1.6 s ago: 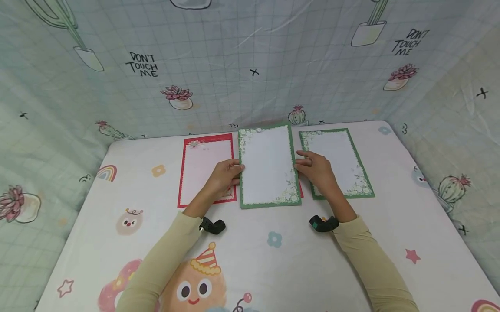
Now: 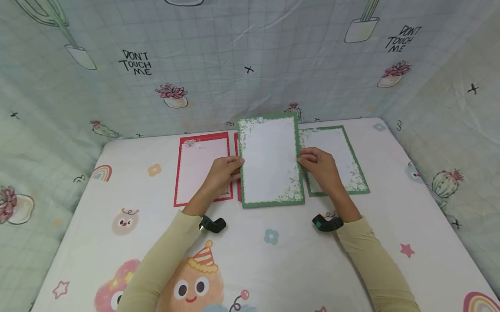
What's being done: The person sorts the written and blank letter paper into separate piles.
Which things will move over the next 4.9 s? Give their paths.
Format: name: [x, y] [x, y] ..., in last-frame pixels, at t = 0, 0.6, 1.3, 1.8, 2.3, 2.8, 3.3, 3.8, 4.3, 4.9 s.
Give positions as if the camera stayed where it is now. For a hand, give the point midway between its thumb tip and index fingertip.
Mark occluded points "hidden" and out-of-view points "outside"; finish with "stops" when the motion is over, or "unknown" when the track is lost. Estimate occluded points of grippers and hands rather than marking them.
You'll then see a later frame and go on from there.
green-bordered letter paper: [270, 160] [273, 159] [280, 160] [285, 162] [293, 161] [298, 160] [302, 159] [304, 160] [304, 163] [308, 162]
left hand: [242, 161] [245, 159] [252, 161] [257, 161] [264, 161] [270, 161] [273, 161] [274, 160] [274, 160] [278, 160]
right hand: [298, 155] [301, 155] [307, 155] [312, 156] [320, 155] [327, 154] [330, 154] [332, 156] [333, 158] [336, 163]

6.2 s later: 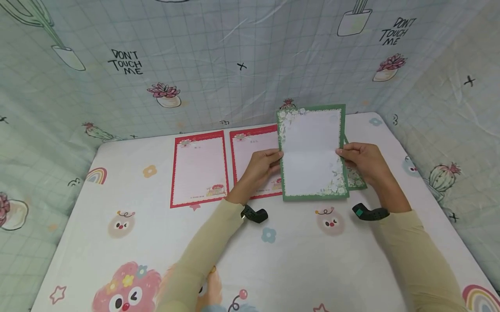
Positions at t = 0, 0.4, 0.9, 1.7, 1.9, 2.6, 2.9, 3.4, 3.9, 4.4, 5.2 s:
green-bordered letter paper: [312, 153] [318, 148] [324, 146] [332, 153] [332, 153] [330, 153] [328, 153] stops
left hand: [282, 152] [288, 148] [295, 147] [302, 151] [302, 151] [297, 146] [294, 146] [288, 146] [287, 147] [258, 144] [229, 161]
right hand: [337, 152] [347, 143] [352, 142] [357, 146] [357, 146] [356, 146] [354, 146] [353, 148] [352, 144] [325, 146] [292, 159]

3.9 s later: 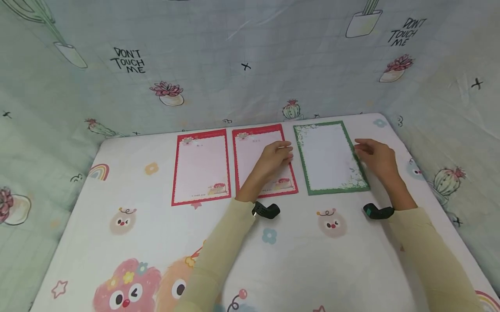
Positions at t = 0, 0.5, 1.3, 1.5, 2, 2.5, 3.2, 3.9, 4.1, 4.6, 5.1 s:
left hand: [290, 147] [261, 145] [231, 161] [231, 163] [229, 160] [231, 159] [233, 158] [236, 159] [236, 159] [235, 159] [232, 159]
right hand: [356, 146] [329, 148] [295, 160] [292, 161] [290, 160] [288, 157] [287, 151] [288, 154] [289, 154] [287, 153] [284, 155]

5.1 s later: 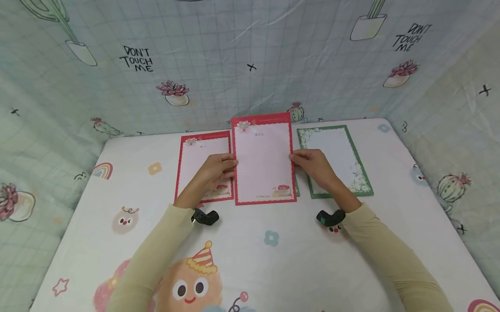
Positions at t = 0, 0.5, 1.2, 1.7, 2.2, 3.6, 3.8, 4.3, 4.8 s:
red-bordered written letter paper: [263, 159] [260, 161] [253, 159] [254, 161] [252, 161] [236, 163] [232, 163] [223, 161] [215, 160]
left hand: [235, 160] [233, 161] [225, 161] [226, 164] [224, 167] [205, 166] [202, 165] [193, 163] [185, 161]
right hand: [288, 157] [286, 159] [279, 157] [279, 158] [278, 157] [261, 156] [257, 156] [248, 156] [242, 155]

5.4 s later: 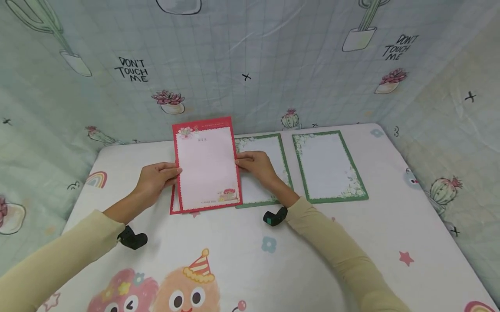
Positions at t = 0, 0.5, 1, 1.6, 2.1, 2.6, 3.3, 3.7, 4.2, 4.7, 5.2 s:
red-bordered written letter paper: [208, 165] [206, 167] [203, 169] [200, 172] [199, 172] [199, 171] [200, 176] stops
left hand: [177, 166] [174, 167] [172, 169] [170, 171] [169, 170] [169, 168] [167, 172] [169, 175] [170, 174] [171, 175] [165, 171]
right hand: [234, 160] [231, 162] [229, 164] [225, 164] [225, 164] [225, 162] [224, 164] [224, 164] [222, 166] [224, 165] [239, 158]

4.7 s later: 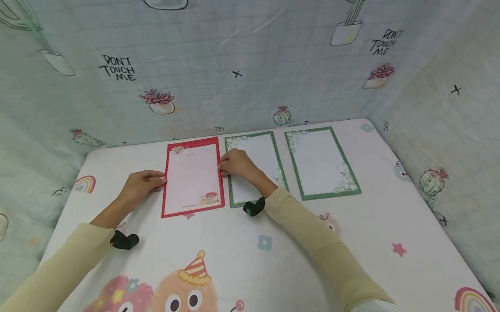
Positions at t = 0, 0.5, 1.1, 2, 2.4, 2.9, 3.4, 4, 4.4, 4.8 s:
green-bordered letter paper: [256, 166] [256, 166] [256, 166] [256, 166] [255, 168] [258, 168] [257, 168] [257, 161] [260, 159] [267, 155]
left hand: [162, 177] [156, 172] [179, 171] [214, 170] [222, 169] [229, 168] [228, 164] [229, 158] [232, 157] [240, 155]
right hand: [217, 165] [231, 157] [266, 160] [282, 162] [280, 164] [277, 161] [279, 158] [282, 156] [286, 154] [293, 152]

